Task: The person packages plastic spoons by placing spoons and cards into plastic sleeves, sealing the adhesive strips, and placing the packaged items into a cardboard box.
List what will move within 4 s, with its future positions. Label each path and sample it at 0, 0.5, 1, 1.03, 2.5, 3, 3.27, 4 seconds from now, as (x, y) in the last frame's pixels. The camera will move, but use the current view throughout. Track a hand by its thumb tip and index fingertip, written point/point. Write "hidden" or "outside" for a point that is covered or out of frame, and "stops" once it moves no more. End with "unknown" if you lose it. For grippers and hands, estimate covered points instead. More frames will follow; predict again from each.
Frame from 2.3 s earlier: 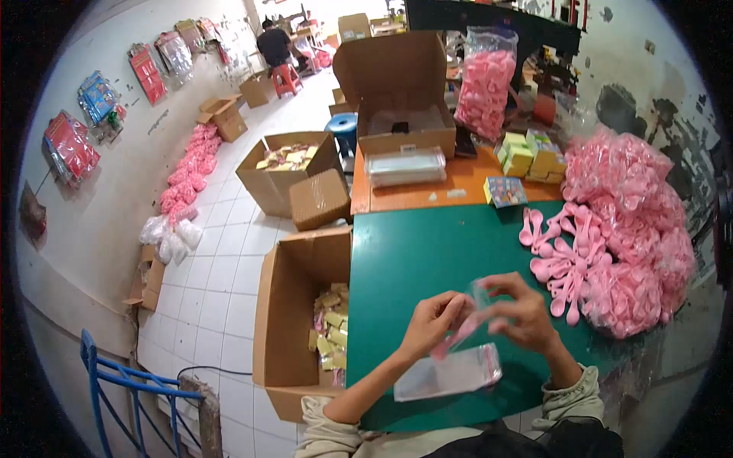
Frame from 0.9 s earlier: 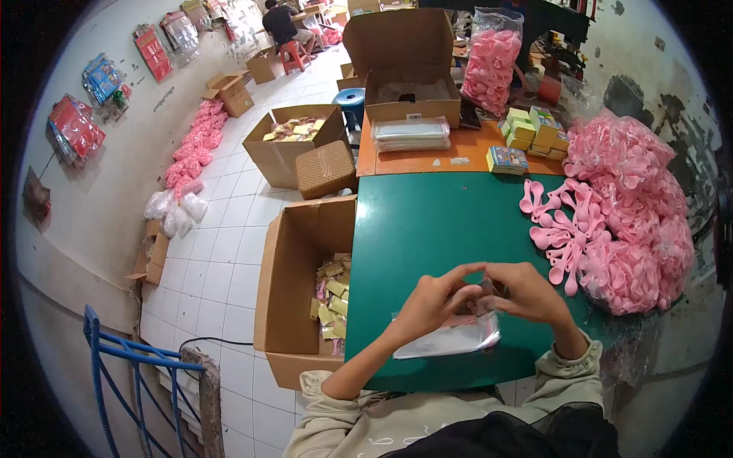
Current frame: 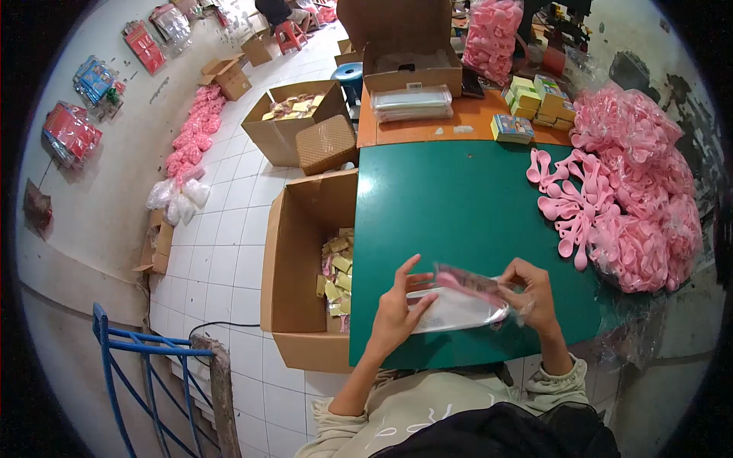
clear plastic sleeve: (479, 289) (448, 293) (447, 294) (446, 293) (448, 308) (447, 307) (449, 311) (445, 301)
pink plastic spoon: (467, 289) (459, 298) (460, 302) (459, 302) (460, 312) (458, 314) (459, 316) (463, 326)
yellow-backed picture card: (470, 282) (443, 273) (443, 275) (442, 275) (441, 284) (443, 284) (443, 287) (445, 297)
left hand: (435, 298)/(420, 258) (432, 332)/(429, 305) (436, 327)/(428, 297) (436, 326)/(427, 296) (438, 333)/(441, 308) (433, 339)/(446, 324) (432, 342)/(445, 328) (440, 339)/(435, 337)
right hand: (489, 297)/(493, 286) (454, 345)/(454, 333) (446, 355)/(445, 343) (447, 355)/(446, 343) (536, 340)/(541, 329) (667, 263)/(668, 255) (479, 339)/(486, 307) (467, 322)/(471, 320)

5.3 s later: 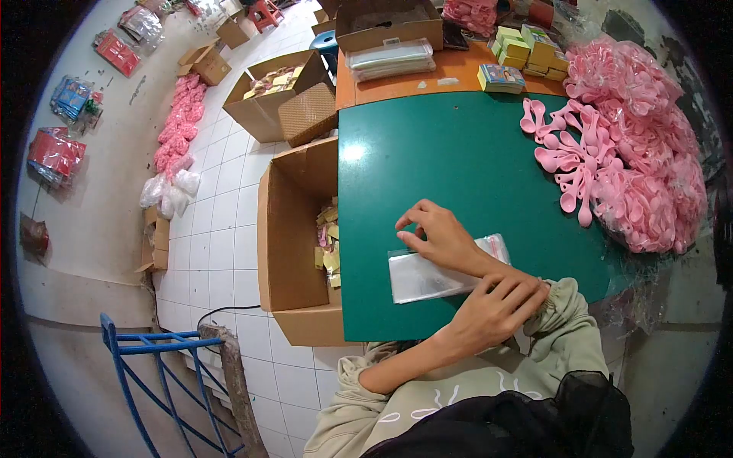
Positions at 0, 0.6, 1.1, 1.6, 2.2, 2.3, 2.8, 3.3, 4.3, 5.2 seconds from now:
clear plastic sleeve: hidden hidden hidden hidden hidden hidden (456, 251) (452, 213) (439, 215) (445, 131)
pink plastic spoon: hidden hidden hidden hidden hidden hidden (551, 123) (479, 154) (459, 159) (437, 160)
left hand: (524, 313)/(541, 287) (528, 326)/(540, 311) (533, 329)/(550, 311) (474, 267)/(477, 259) (471, 252)/(471, 226) (474, 251)/(475, 227) (465, 225)/(464, 220) (442, 197)/(440, 193) (432, 191)/(432, 190) (437, 118)/(452, 129)
right hand: (403, 235)/(404, 229) (420, 251)/(422, 242) (427, 246)/(425, 234) (489, 268)/(481, 245) (659, 166)/(662, 160) (621, 145)/(623, 131) (549, 120)/(548, 114) (489, 136)/(490, 126) (476, 138)/(480, 122) (491, 114)/(459, 119)

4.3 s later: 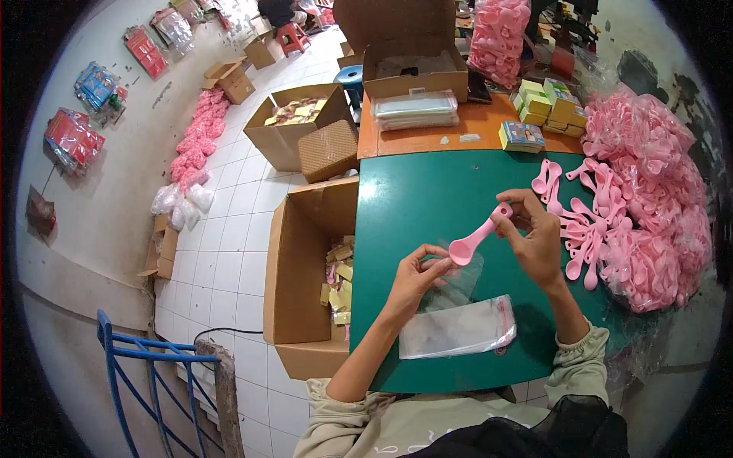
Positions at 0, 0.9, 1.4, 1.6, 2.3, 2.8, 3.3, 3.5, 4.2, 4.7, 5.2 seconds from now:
clear plastic sleeve: (451, 282) (467, 207) (434, 189) (446, 197) (467, 245) (467, 214) (471, 218) (484, 200) (458, 225) (457, 231) (455, 237)
pink plastic spoon: (478, 236) (456, 232) (420, 215) (428, 223) (455, 258) (455, 225) (470, 228) (477, 203) hidden hidden (466, 244)
yellow-backed picture card: hidden (526, 120) (525, 131) (511, 127) (484, 231) (470, 206) (468, 208) (476, 191) (453, 209) (452, 215) (450, 221)
left hand: (448, 259)/(448, 257) (460, 191)/(473, 200) (413, 172)/(431, 179) (429, 181)/(445, 189) (476, 224)/(478, 213) (432, 213)/(432, 189) (444, 220)/(446, 185) (444, 208)/(430, 177) (454, 254)/(441, 226) (451, 253)/(428, 221) (448, 255)/(433, 221)
right hand: (496, 216)/(501, 200) (516, 205)/(483, 197) (537, 127)/(545, 129) (527, 129)/(526, 126) (491, 241)/(495, 234) (494, 215)/(509, 213) (500, 216)/(506, 213) (493, 204)/(496, 195) (471, 274)/(470, 262) (466, 281)/(468, 271) (496, 288)/(501, 278)

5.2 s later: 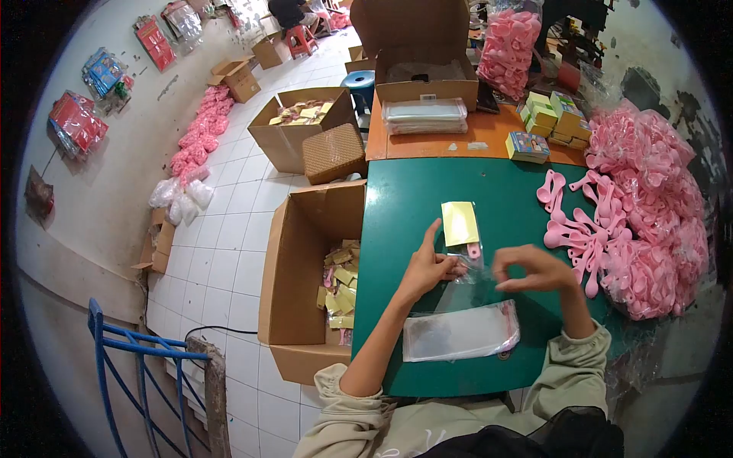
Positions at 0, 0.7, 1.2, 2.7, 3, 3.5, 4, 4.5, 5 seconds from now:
clear plastic sleeve: (463, 240) (468, 233) (459, 225) hidden hidden hidden hidden hidden hidden
clear plastic sleeve: (458, 298) (458, 298) (458, 298) (477, 276) (452, 287) (451, 280) (454, 263) (452, 269) (458, 270)
pink plastic spoon: hidden hidden (548, 181) (542, 194) (531, 190) (513, 209) (492, 211) (487, 214) (497, 212)
left hand: (455, 258)/(441, 225) (454, 248)/(465, 241) (452, 253)/(448, 248) (470, 287)/(461, 257) (464, 289)/(467, 264) (465, 284)/(462, 263) (458, 255)/(444, 240) (456, 250)/(451, 234) (457, 248)/(452, 232)
right hand: (504, 290)/(509, 281) (538, 264)/(546, 225) (477, 250)/(481, 245) (542, 189)/(548, 187) (530, 203)/(534, 184) (509, 196)/(506, 194) (506, 196)/(505, 189) (501, 197)/(501, 189) (509, 195)/(509, 184)

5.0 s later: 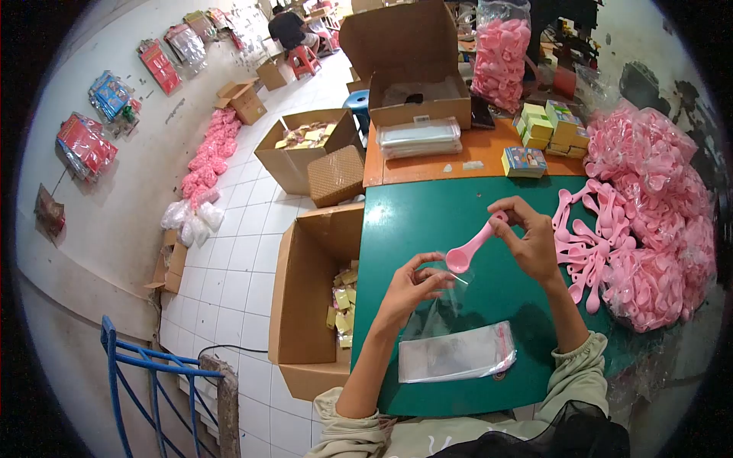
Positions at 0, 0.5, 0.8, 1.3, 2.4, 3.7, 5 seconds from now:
clear plastic sleeve: (440, 300) (456, 279) (451, 279) (451, 283) (465, 250) (460, 248) (480, 251)
pink plastic spoon: (474, 244) (498, 224) (495, 226) (492, 229) (475, 233) (430, 270) (469, 263)
yellow-backed picture card: hidden hidden hidden hidden (524, 156) (509, 210) (486, 243)
left hand: (446, 274)/(442, 258) (465, 254)/(462, 235) (461, 252)/(458, 233) (463, 251)/(460, 232) (460, 230)/(470, 241) (454, 224)/(466, 233) (445, 263)/(449, 226)
right hand: (494, 221)/(494, 210) (520, 202)/(521, 191) (516, 203)/(516, 193) (511, 207)/(510, 197) (504, 217)/(510, 208) (535, 207)/(532, 199) (513, 251)/(524, 248)

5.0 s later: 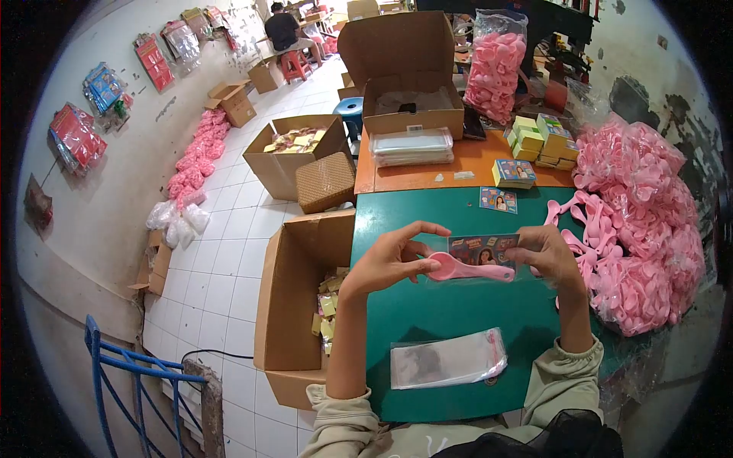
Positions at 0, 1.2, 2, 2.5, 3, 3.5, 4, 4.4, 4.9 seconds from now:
clear plastic sleeve: (475, 259) (444, 283) (447, 287) (449, 286) (454, 282) (454, 279) (454, 279) (417, 268) hidden
pink plastic spoon: (467, 270) hidden (456, 304) (460, 302) (469, 300) (467, 303) (467, 301) (432, 287) hidden
yellow-backed picture card: (482, 251) (441, 269) (445, 276) (447, 275) (453, 274) (453, 274) (453, 274) (416, 263) hidden
left hand: (441, 270)/(445, 234) (434, 306)/(434, 283) (436, 312)/(446, 297) (443, 309)/(454, 305) (450, 312)/(449, 306) (449, 306)/(441, 305) (447, 306)/(443, 297) (411, 293)/(399, 263) (472, 345)/(472, 327)
right hand: (507, 259)/(517, 256) (446, 326)/(448, 316) (582, 293)/(585, 278) (530, 315)/(533, 287) (472, 309)/(477, 302) (471, 295)/(478, 295) (469, 294)/(472, 287) (508, 270)/(507, 259) (552, 269)/(552, 257)

